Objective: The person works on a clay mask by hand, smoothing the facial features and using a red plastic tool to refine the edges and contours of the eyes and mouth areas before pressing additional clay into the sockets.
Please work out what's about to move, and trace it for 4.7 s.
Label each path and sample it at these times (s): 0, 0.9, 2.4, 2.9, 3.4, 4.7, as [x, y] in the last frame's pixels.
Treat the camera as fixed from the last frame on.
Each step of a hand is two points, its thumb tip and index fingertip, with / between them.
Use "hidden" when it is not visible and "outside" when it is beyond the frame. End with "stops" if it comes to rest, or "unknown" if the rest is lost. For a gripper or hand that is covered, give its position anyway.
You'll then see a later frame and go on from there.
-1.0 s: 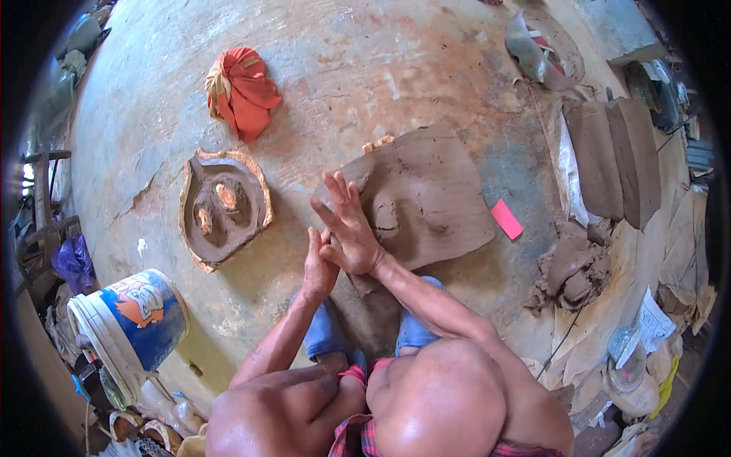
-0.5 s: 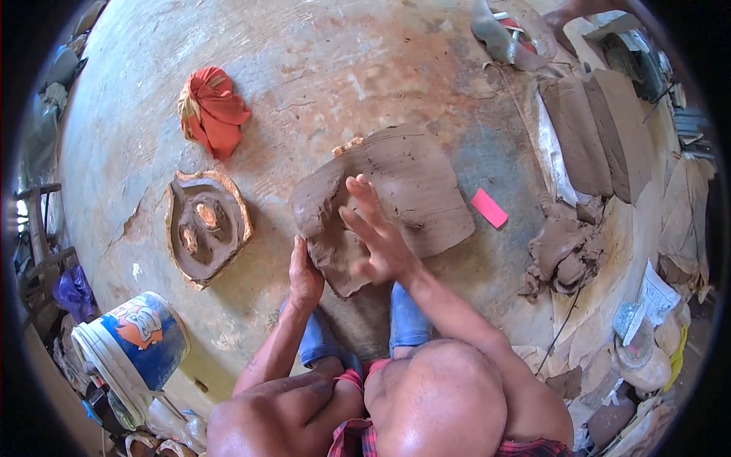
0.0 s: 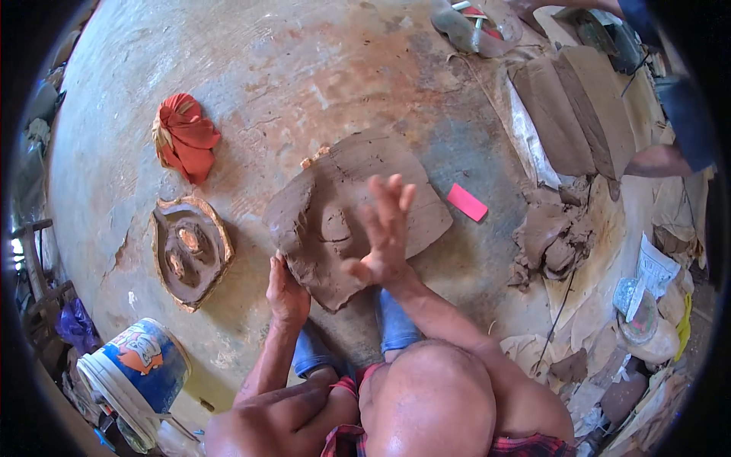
brown clay slab draped over a mold: [352, 217] [352, 212] [346, 206] [351, 203] [359, 208] [362, 206]
left hand: [269, 258]/[292, 237] [269, 233]/[295, 214] [250, 244]/[280, 224] [247, 241]/[276, 222] [253, 241]/[282, 224] [290, 220]/[303, 204]
right hand: [337, 268]/[353, 199] [425, 183]/[393, 147] [387, 201]/[389, 163] [359, 189]/[382, 163] [356, 203]/[376, 174] [327, 132]/[333, 90]

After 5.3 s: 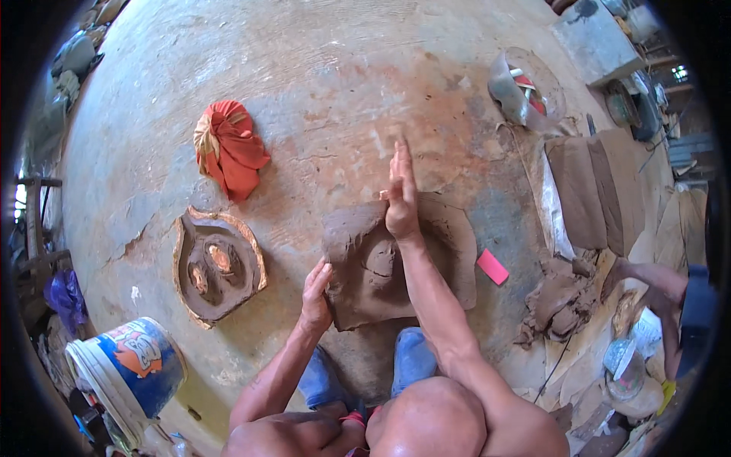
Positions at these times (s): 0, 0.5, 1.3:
right hand: [395, 191]/[405, 132] [399, 163]/[408, 133] [410, 215]/[417, 200]

